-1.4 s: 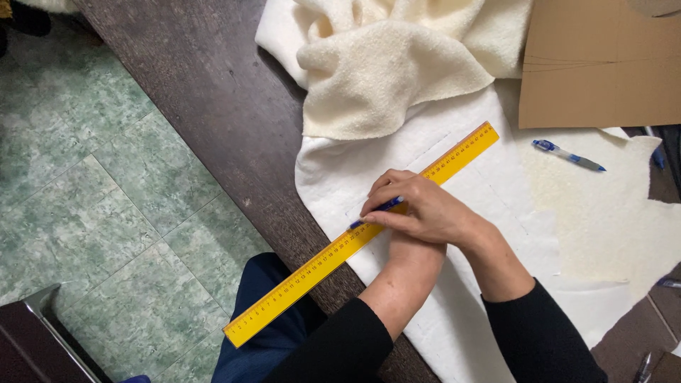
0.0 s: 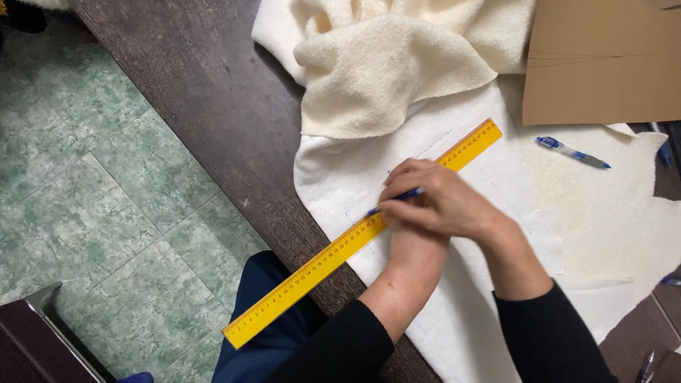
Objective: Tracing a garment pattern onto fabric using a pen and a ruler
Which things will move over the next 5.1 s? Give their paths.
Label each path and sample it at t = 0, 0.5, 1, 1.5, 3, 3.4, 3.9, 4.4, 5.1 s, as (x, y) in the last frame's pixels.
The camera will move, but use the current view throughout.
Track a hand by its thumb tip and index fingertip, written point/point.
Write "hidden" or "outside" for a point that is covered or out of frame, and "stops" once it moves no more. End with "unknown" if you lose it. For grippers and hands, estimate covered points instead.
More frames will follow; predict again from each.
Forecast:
long yellow ruler: (363, 233) (362, 233) (361, 232) (359, 231) (365, 230) (370, 229) (383, 220) (458, 290) (538, 264)
dark blue pen with silver tip: (395, 201) (422, 180) (425, 175) (446, 158) (492, 122) (517, 110) (579, 206) (475, 258) (566, 266)
left hand: (428, 224)/(425, 207) (426, 228)/(426, 215) (425, 229)/(429, 217) (426, 225)/(427, 209) (439, 210)/(444, 181) (440, 207)/(447, 177) (377, 245)/(377, 212) (450, 283)/(434, 281) (449, 190)/(465, 157)
right hand: (378, 209)/(377, 207) (406, 183)/(404, 181) (413, 176)/(409, 173) (435, 156)/(435, 158) (485, 127)/(485, 122) (506, 111)/(505, 110) (551, 218)/(547, 197) (463, 299)/(477, 272) (529, 288)/(555, 268)

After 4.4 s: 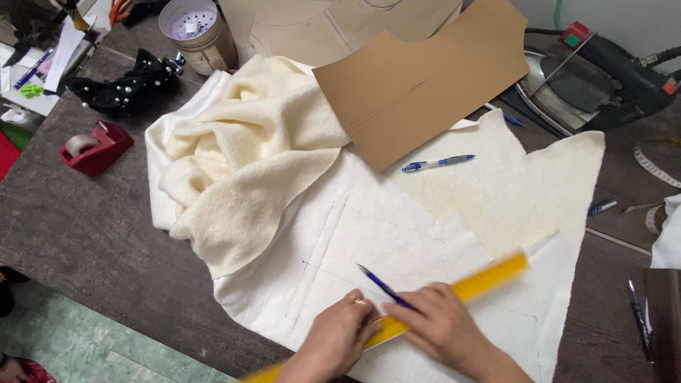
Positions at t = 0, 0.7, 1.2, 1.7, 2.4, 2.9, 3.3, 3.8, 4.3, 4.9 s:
long yellow ruler: (389, 324) (452, 261) (449, 256) stops
dark blue pen with silver tip: (388, 290) (482, 247) (484, 249) (485, 248) (368, 201) (377, 204) (465, 227) (453, 250) (386, 211) (367, 202)
left hand: (381, 322)/(370, 327) (353, 241)/(346, 213) (355, 239)/(349, 211) (354, 239)/(349, 210) (351, 242)/(348, 216) stops
right hand: (401, 330)/(389, 304) (466, 282)/(473, 254) (466, 282)/(476, 257) (467, 281)/(477, 256) (366, 203)/(358, 196) (370, 203)/(368, 202) (455, 240)/(443, 231) (448, 252)/(443, 235) (382, 211)/(377, 207) (359, 200)/(355, 198)

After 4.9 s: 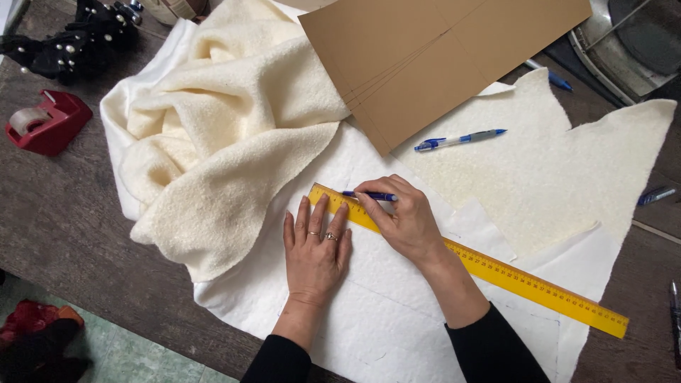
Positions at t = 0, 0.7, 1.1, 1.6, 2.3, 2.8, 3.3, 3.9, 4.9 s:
long yellow ruler: (461, 257) (462, 257) (469, 257) (467, 254) (464, 265) (443, 381) outside outside (339, 379)
dark blue pen with silver tip: (369, 196) (419, 208) (562, 270) (564, 258) (556, 269) (540, 357) outside outside outside
left hand: (348, 231)/(347, 205) (347, 231)/(348, 206) (346, 228)/(341, 207) (345, 266)/(341, 239) (345, 296)/(338, 262) (355, 354)/(349, 319) (327, 365)/(326, 368) (334, 382)/(343, 380) (324, 363)/(330, 380)
right hand: (360, 194)/(355, 190) (408, 206)/(402, 203) (528, 297)/(537, 272) (534, 293)/(545, 268) (535, 291)/(537, 285) (514, 375)/(514, 368) outside outside outside

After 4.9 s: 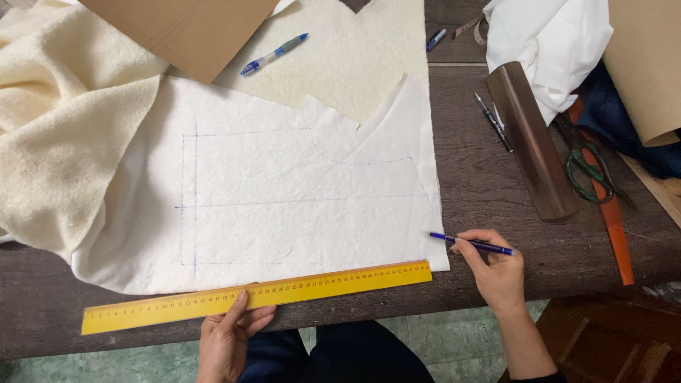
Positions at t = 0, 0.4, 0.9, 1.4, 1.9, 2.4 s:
long yellow ruler: (261, 296) (259, 293) (261, 292) (277, 269) (379, 139) (353, 131)
dark blue pen with silver tip: (471, 244) (461, 255) (462, 251) (376, 252) (450, 146) (321, 140)
left hand: (245, 293)/(258, 305) (244, 291)/(258, 293) (245, 291)/(258, 295) (256, 267)/(268, 271) (154, 269)/(166, 256) outside/(7, 190)
right hand: (461, 242)/(460, 237) (453, 252)/(451, 251) (454, 248)/(449, 246) (362, 291)/(359, 260) (430, 175)/(433, 152) (303, 157)/(301, 143)

